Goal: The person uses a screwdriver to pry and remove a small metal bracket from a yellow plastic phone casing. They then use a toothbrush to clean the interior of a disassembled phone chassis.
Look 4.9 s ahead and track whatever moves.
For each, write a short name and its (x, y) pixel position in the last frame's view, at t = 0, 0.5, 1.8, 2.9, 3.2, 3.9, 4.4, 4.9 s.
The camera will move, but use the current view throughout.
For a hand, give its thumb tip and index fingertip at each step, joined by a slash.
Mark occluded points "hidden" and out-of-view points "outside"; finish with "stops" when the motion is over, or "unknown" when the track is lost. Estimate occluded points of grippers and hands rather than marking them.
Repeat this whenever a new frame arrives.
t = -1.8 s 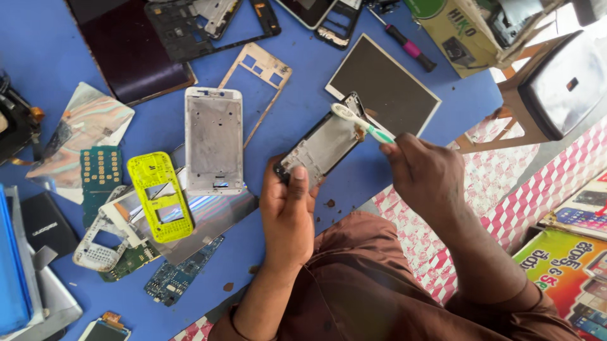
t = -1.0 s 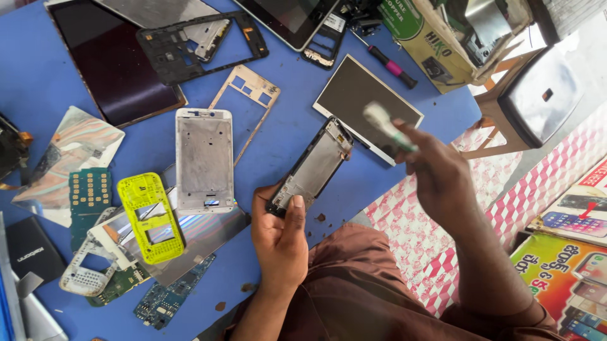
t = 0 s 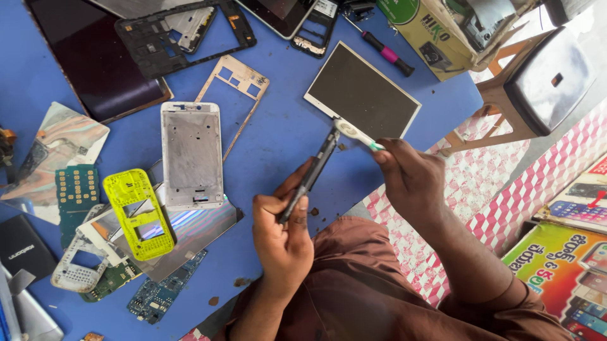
black phone chassis with silver interior: (311, 174) (316, 170) (301, 175) (297, 175) (295, 174) (298, 177) (293, 176) (291, 176)
white and green toothbrush: (374, 145) (356, 186) (361, 161) (388, 160) (371, 164) (363, 168) (348, 158) (309, 209)
left hand: (301, 199)/(288, 209) (305, 196)/(298, 204) (277, 205)/(264, 200) (272, 205)/(262, 200) (274, 204)/(261, 201) (278, 208)/(262, 195) (277, 209)/(263, 199) unknown
right hand: (377, 163)/(371, 166) (374, 181)/(371, 182) (363, 162)/(372, 159) (385, 165)/(386, 163) (370, 177)/(377, 172) (372, 171)/(380, 163) (349, 178)/(352, 176) (322, 214)/(328, 200)

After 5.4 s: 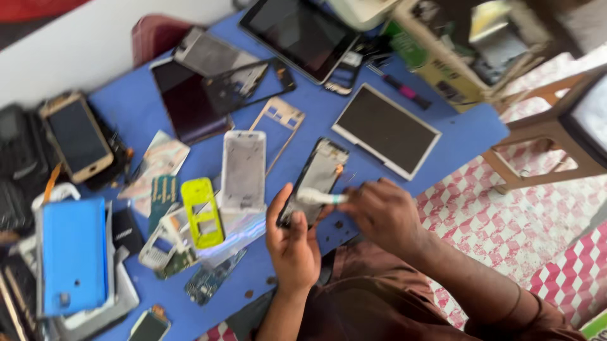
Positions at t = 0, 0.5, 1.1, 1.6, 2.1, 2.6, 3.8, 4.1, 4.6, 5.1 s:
black phone chassis with silver interior: (314, 184) (311, 183) (304, 173) (309, 171) (311, 172) (305, 169) (294, 169) (295, 173) (291, 173) (291, 176)
white and green toothbrush: (337, 199) (335, 205) (320, 228) (338, 203) (326, 205) (323, 225) (314, 221) (322, 225) (356, 212) (350, 217)
left hand: (296, 216)/(287, 187) (266, 226)/(290, 187) (265, 220)/(278, 184) (266, 218)/(280, 186) (266, 219)/(282, 190) (260, 217)/(273, 189) (259, 220)/(281, 191) (258, 220)/(275, 188) (261, 220)/(272, 191) (268, 219)/(271, 192)
right hand: (346, 198)/(351, 188) (334, 215)/(343, 208) (323, 232)/(334, 220) (334, 207)/(348, 201) (325, 210)/(339, 202) (326, 230)/(341, 219) (318, 226)/(333, 221) (326, 228)/(346, 225) (359, 205)/(372, 203) (352, 216)/(365, 218)

